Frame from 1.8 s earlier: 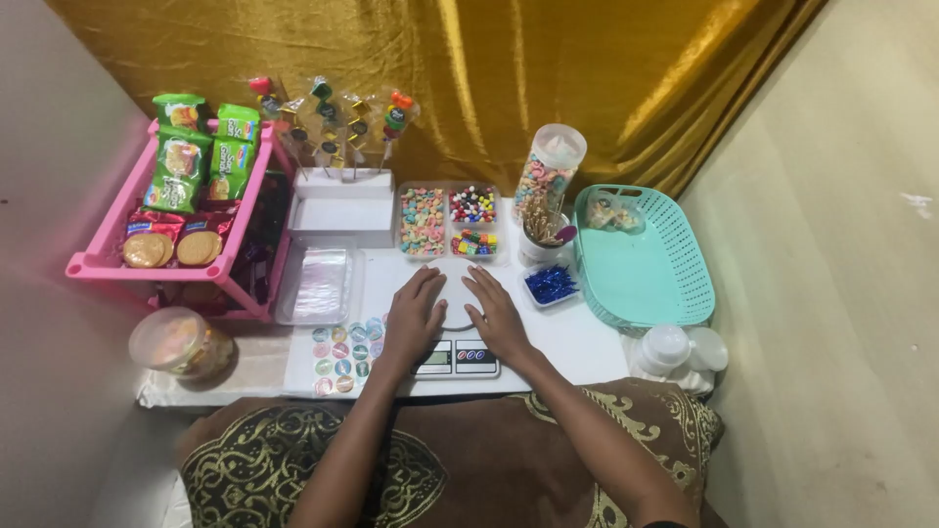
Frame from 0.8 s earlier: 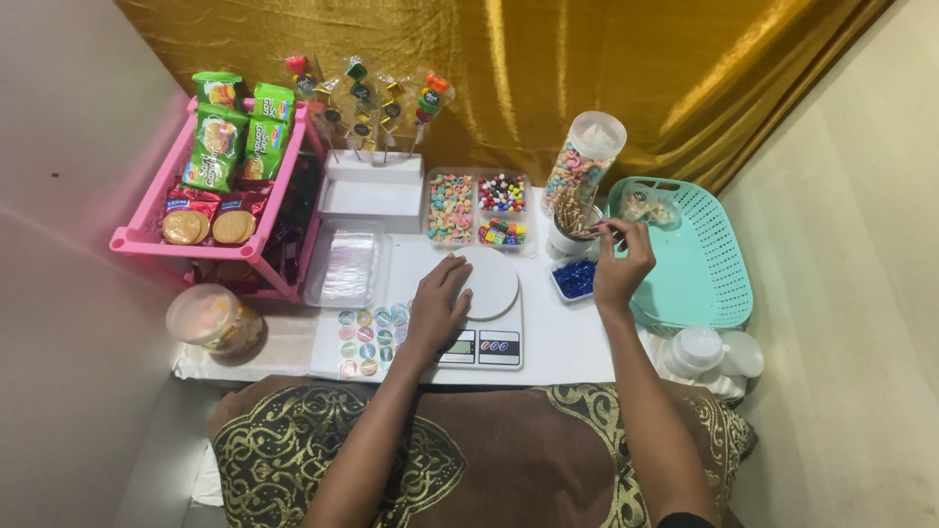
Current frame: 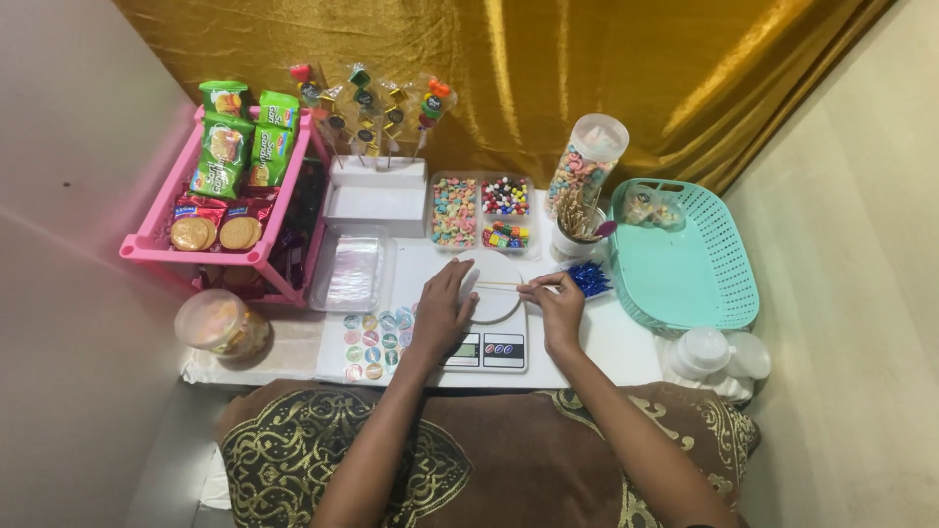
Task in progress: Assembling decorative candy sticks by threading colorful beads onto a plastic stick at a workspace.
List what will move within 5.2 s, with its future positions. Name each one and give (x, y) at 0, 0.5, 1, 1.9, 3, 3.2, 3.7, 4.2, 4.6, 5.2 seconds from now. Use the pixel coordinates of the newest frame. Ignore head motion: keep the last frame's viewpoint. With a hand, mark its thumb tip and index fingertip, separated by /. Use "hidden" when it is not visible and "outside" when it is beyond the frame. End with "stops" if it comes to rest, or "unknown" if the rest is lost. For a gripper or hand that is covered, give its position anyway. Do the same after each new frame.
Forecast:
thin wooden skewer sticks: (514, 286) (497, 298) (504, 286) (520, 270) (530, 280) (538, 275) (543, 276) (543, 274) (514, 277) (504, 289)
left hand: (475, 293)/(473, 264) (480, 292)/(472, 293) (472, 288)/(460, 291) (480, 293)/(461, 267) (497, 277)/(488, 288) (498, 251)/(503, 244) (511, 230)/(510, 228) (517, 228)/(513, 221) (487, 252)/(483, 246) (464, 264)/(476, 263)
right hand: (535, 284)/(538, 284) (498, 299)/(500, 295) (516, 288)/(513, 290) (531, 276)/(531, 278) (531, 281)/(529, 277) (540, 280)/(537, 275) (545, 279)/(541, 274) (544, 278)/(542, 272) (522, 283)/(519, 280) (514, 292)/(510, 292)

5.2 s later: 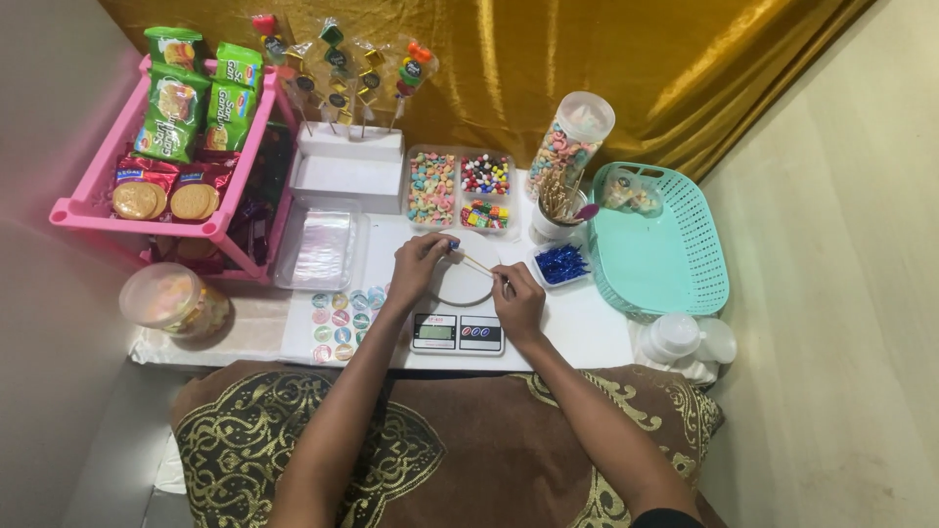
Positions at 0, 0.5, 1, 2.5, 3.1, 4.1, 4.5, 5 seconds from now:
blue cube bead: (453, 243) (451, 245) (461, 253) (485, 269) stops
left hand: (445, 244)/(457, 243) (453, 251)/(452, 241) (466, 263)/(459, 252) (479, 273)/(487, 261) (477, 275)/(485, 253) (483, 274)/(481, 271) stops
right hand: (496, 274)/(492, 273) (495, 275)/(489, 273) (487, 277)/(484, 273) (491, 272)/(480, 276) (495, 267)/(485, 273) (489, 266)/(483, 289) stops

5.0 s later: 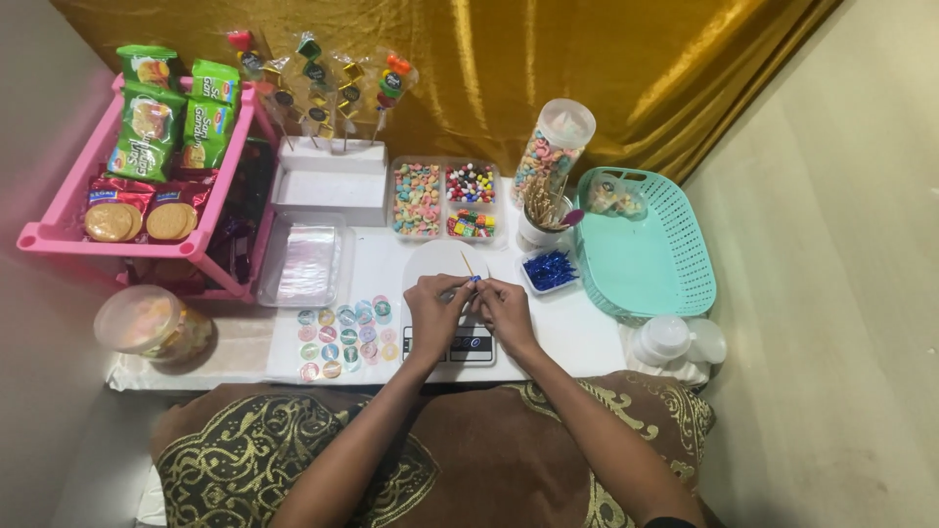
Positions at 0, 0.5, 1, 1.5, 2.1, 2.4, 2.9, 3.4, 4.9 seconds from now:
thin wooden skewer sticks: (475, 280) (479, 287) (475, 285) (491, 279) stops
blue cube bead: (475, 279) (476, 283) (474, 282) (489, 276) stops
left hand: (471, 285)/(472, 282) (477, 294)/(482, 281) (477, 294)/(480, 283) (458, 276)/(454, 262) (461, 239)/(475, 228) (465, 226)/(478, 228) (470, 233)/(475, 232) (466, 226)/(472, 220) (457, 239)/(463, 216)
right hand: (480, 281)/(473, 306) (482, 279)/(476, 296) (480, 282)/(474, 295) (494, 277)/(486, 285) stops

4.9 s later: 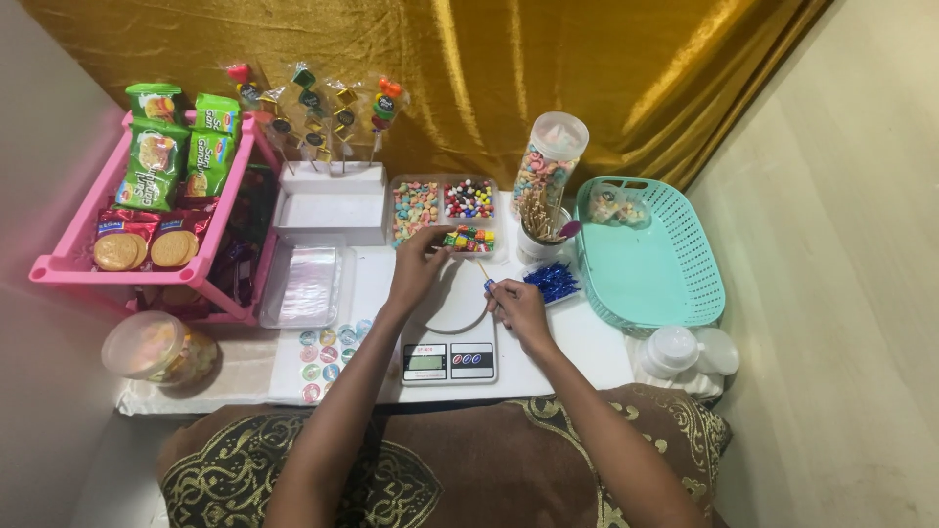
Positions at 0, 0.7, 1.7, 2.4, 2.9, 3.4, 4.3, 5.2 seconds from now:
thin wooden skewer sticks: (491, 289) (479, 303) stops
blue cube bead: (490, 286) (477, 300) stops
green cube bead: (456, 242) (447, 271) (447, 270) (469, 287) stops
left hand: (451, 251)/(456, 229) (441, 278)/(452, 262) (449, 280)/(444, 267) (470, 295)/(464, 284) (471, 296)/(466, 288) (474, 300)/(475, 283) (479, 302)/(475, 279) (481, 307)/(478, 281)
right hand: (493, 287)/(485, 297) (482, 298)/(478, 311) (479, 299)/(474, 312) (479, 295)/(476, 315) (480, 297)/(474, 308) (481, 294)/(472, 308) (486, 282)/(481, 302) (483, 291)/(477, 294)

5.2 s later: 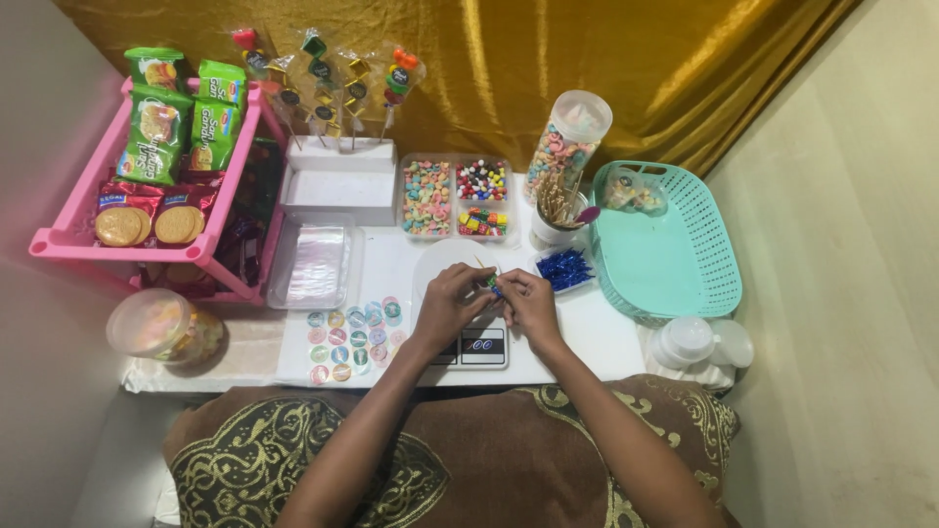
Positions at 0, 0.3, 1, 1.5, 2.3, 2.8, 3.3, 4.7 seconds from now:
thin wooden skewer sticks: (496, 289) (502, 287) (508, 286) (514, 284) (498, 297) (495, 299) (496, 302) (500, 310)
blue cube bead: (496, 289) (502, 287) (508, 286) (514, 282) (496, 296) (494, 298) (495, 300) (500, 310)
green cube bead: (491, 280) (497, 275) (503, 275) (510, 269) (490, 285) (488, 287) (488, 290) (492, 301)
red cube bead: hidden hidden hidden (497, 229) (465, 258) (466, 261) (479, 281) (484, 294)
left hand: (497, 298)/(495, 271) (487, 278)/(483, 247) (498, 218)/(503, 221) (491, 239)/(495, 225) (461, 267)/(472, 253) (464, 270)/(471, 251) (476, 285)/(481, 272) (480, 296)/(486, 285)
right hand: (499, 281)/(492, 284) (503, 278)/(498, 282) (509, 276)/(503, 280) (516, 271)/(509, 274) (497, 285)/(491, 290) (494, 287)/(489, 294) stops

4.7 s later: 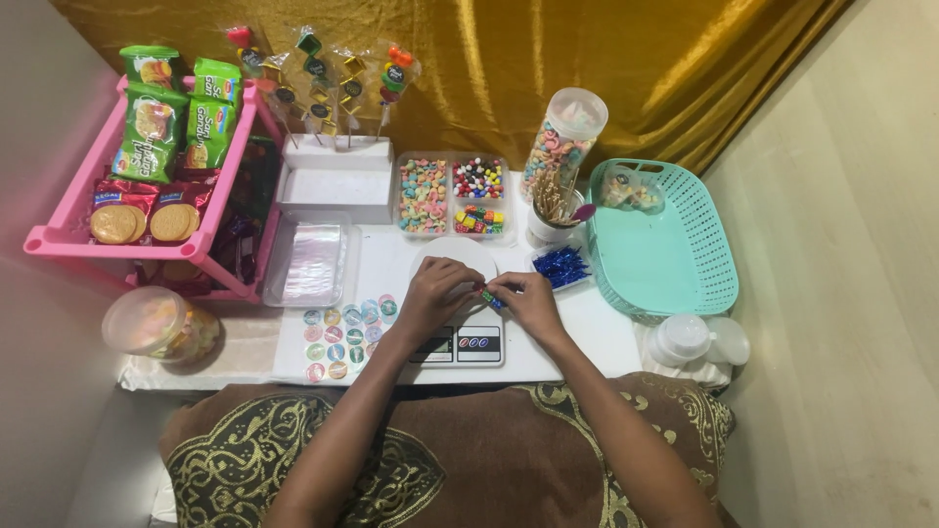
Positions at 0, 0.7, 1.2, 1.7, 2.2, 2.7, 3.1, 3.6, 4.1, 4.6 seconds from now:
yellow cube bead: hidden hidden hidden hidden hidden hidden hidden (472, 241) (456, 248) (464, 269)
left hand: (477, 291)/(482, 280) (473, 280)/(473, 258) (479, 290)/(478, 268) (480, 291)/(474, 277) (472, 267)/(468, 261) (472, 223)/(470, 209) (469, 215)/(465, 203) (470, 246)/(468, 243) (447, 265)/(469, 258) (452, 272)/(464, 265)

